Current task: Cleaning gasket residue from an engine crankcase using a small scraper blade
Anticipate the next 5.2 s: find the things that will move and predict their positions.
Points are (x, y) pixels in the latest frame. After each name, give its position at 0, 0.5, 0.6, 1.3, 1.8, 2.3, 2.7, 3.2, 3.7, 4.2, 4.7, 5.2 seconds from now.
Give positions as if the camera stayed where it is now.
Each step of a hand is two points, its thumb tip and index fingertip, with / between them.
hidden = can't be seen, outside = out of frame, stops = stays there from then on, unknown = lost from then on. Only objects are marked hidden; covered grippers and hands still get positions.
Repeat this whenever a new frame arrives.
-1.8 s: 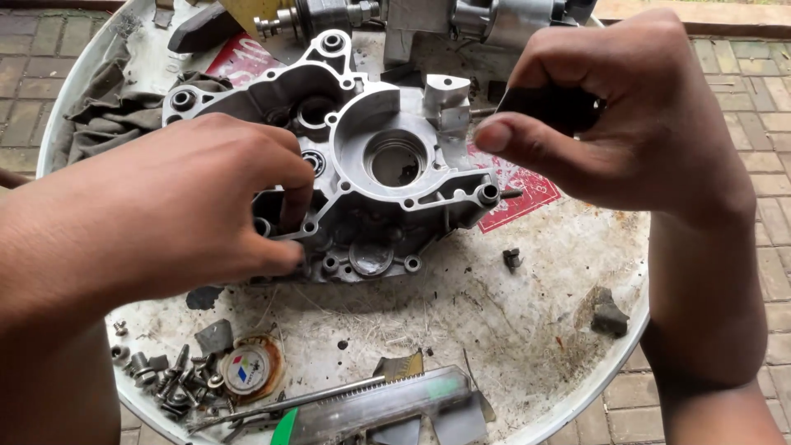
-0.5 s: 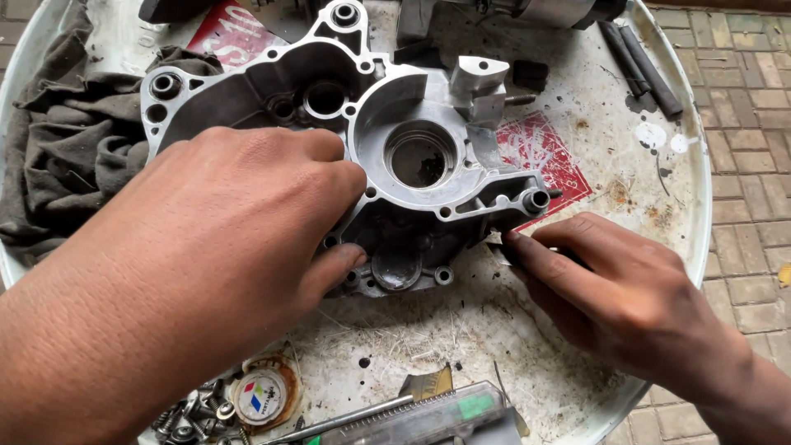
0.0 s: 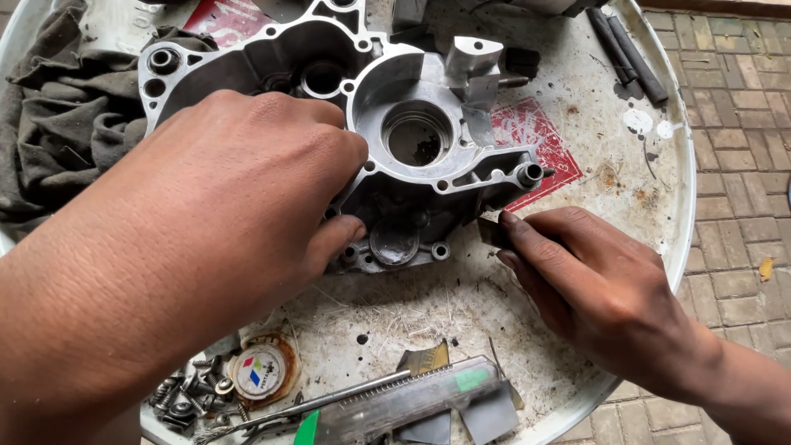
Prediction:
aluminium engine crankcase half: (340, 136) (334, 139) (334, 139) (327, 141) (326, 139) (326, 145) (326, 142) (326, 141) (324, 146) (330, 142) stops
left hand: (353, 233)/(312, 201) (381, 219)/(337, 201) (357, 187)/(338, 206) (402, 225)/(416, 240) (392, 236)/(413, 254) (389, 236)/(409, 246) (389, 229)/(408, 237) (399, 229)/(410, 234) (405, 230)/(410, 235) (402, 228)/(412, 233) (410, 233)/(412, 232) (405, 240)/(415, 231)
right hand: (509, 260)/(508, 217) (510, 261)/(507, 233) (509, 262)/(508, 229) (513, 254)/(504, 237) (521, 248)/(504, 235) (501, 248)/(494, 263) (508, 246)/(503, 235) (502, 256)/(498, 245) (504, 250)/(504, 244) (506, 246)/(502, 253) (511, 252)/(511, 250) (514, 252)/(512, 261)

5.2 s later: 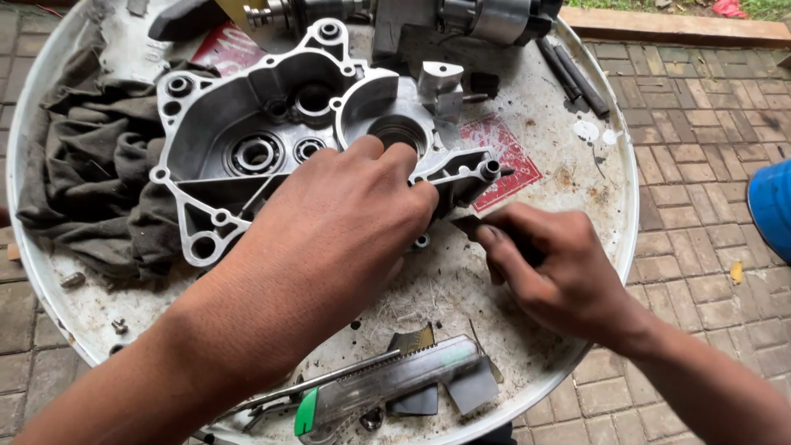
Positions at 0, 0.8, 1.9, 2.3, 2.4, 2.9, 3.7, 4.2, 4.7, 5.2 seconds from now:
aluminium engine crankcase half: (324, 148) (313, 154) (429, 101) (587, 78) (630, 74) (669, 109) (560, 36) (578, 40) (610, 77) (436, 128)
small scraper blade: (471, 226) hidden hidden outside outside outside hidden hidden hidden hidden
left hand: (391, 230)/(399, 222) (198, 309)/(171, 310) (439, 95)/outside (620, 130)/outside (620, 173)/outside (602, 170)/outside (507, 105)/outside (553, 139)/outside (502, 185)/(570, 42) (411, 223)/(470, 154)
right hand: (484, 237)/(484, 246) (284, 235)/(311, 204) outside/(465, 31) (757, 5)/(706, 76) outside/(734, 103) (756, 178)/(721, 140) (631, 45)/outside (666, 59)/(659, 27) (676, 136)/(684, 122) (528, 167)/(530, 195)

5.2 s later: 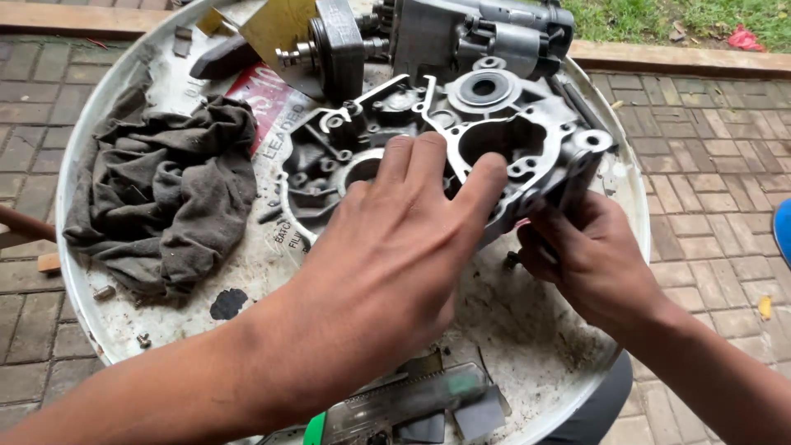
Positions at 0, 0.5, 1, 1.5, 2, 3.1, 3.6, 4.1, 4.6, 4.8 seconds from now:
aluminium engine crankcase half: (445, 161) (392, 182) (373, 175) (374, 182) (378, 185) (374, 189) (382, 189) (389, 193) (398, 190) (396, 192)
small scraper blade: hidden (579, 217) (531, 172) (479, 325) (426, 311) (422, 295) (430, 313) (453, 322) (446, 309) (460, 300)
left hand: (421, 248)/(475, 186) (423, 298)/(445, 204) (411, 296)/(408, 203) (394, 276)/(440, 197) (349, 321)/(435, 223) (352, 325)/(423, 223) (356, 322)/(433, 226) (386, 332)/(447, 233) (396, 335)/(458, 238) (393, 337)/(442, 243)
right hand: (533, 198)/(535, 224) (539, 242)/(531, 246) (499, 194)/(509, 216) (492, 340)/(459, 281) (439, 340)/(437, 286) (439, 314)/(444, 314) (437, 319)/(440, 311) (459, 335)/(463, 317) (463, 334)/(466, 318) (479, 308)/(486, 327)

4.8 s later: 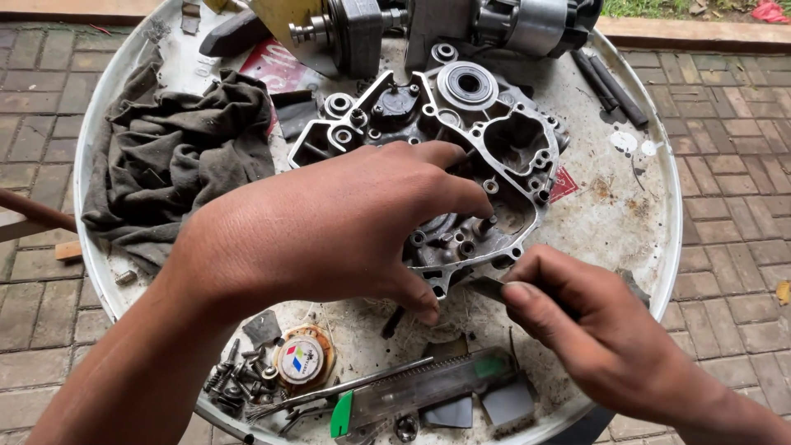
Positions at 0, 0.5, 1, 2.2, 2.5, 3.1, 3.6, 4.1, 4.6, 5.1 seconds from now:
small scraper blade: (489, 288) (504, 292) (507, 276) (499, 226) (508, 307) (482, 307) (500, 305) (489, 302) stops
left hand: (422, 326)/(473, 229) (422, 325)/(481, 222) (422, 329)/(467, 223) (418, 322)/(451, 226) (416, 327)/(433, 235) (413, 322)/(451, 221) (410, 321)/(451, 231) (415, 326)/(455, 229) stops
right hand: (511, 296)/(518, 315) (510, 303)/(501, 278) (538, 289)/(514, 274) (537, 229)/(542, 232) (534, 322)/(518, 283) (498, 310)/(494, 329) (502, 334)/(494, 292) (497, 320)/(492, 294) (493, 324)/(487, 281) (497, 326)/(490, 274)

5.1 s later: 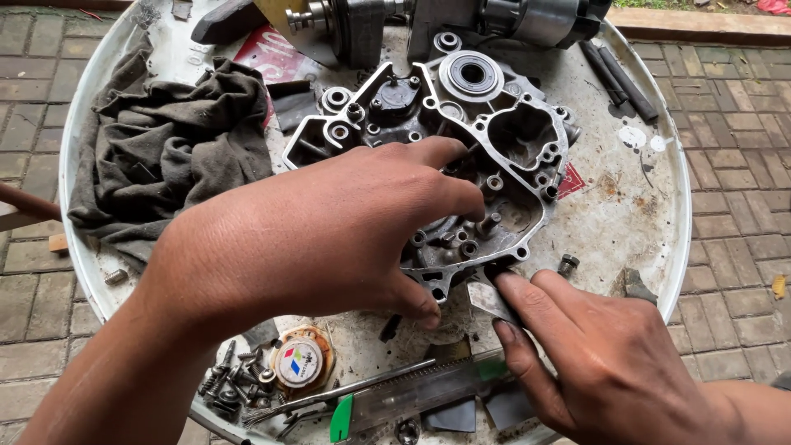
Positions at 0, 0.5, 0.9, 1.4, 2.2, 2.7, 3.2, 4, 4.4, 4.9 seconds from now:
clear blade case with green cap: (423, 392) (423, 392) (423, 392) (423, 392) (423, 392) (423, 392) (423, 392) (410, 409) (405, 411) (400, 410)
right hand: (503, 330)/(496, 275) (500, 320)/(508, 325) (508, 321)/(496, 288) (507, 296)/(500, 340) (494, 327)/(482, 290) (487, 325)/(493, 286) (482, 337)/(476, 311) (494, 323)/(478, 342) (486, 319)/(466, 345) (485, 315)/(476, 338)

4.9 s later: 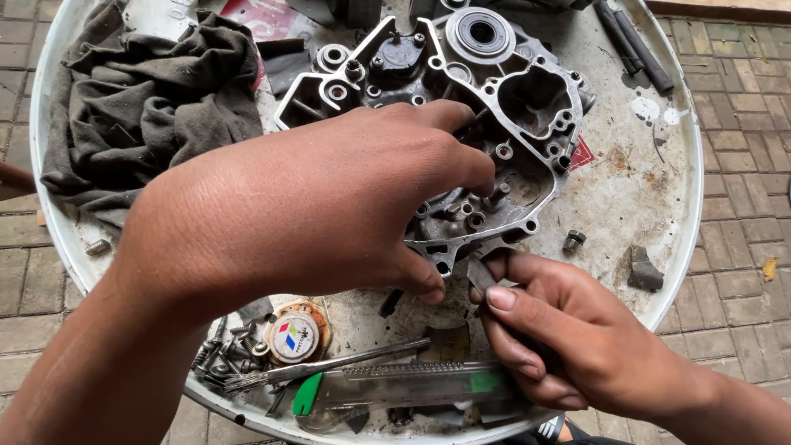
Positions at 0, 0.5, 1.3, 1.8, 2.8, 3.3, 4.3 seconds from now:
small scraper blade: (482, 278) (481, 285) (478, 276) (480, 276) (505, 287) (513, 291) (504, 255)
left hand: (423, 304)/(465, 209) (423, 303)/(466, 205) (421, 306)/(463, 207) (419, 304)/(465, 206) (417, 302)/(484, 189) (418, 301)/(467, 202) (418, 300)/(484, 186)
right hand: (492, 292)/(481, 316) (492, 296)/(471, 313) (486, 296)/(482, 311) (487, 297)/(479, 306) (528, 309)/(521, 277) (522, 292)/(517, 270) (515, 279)/(510, 288)

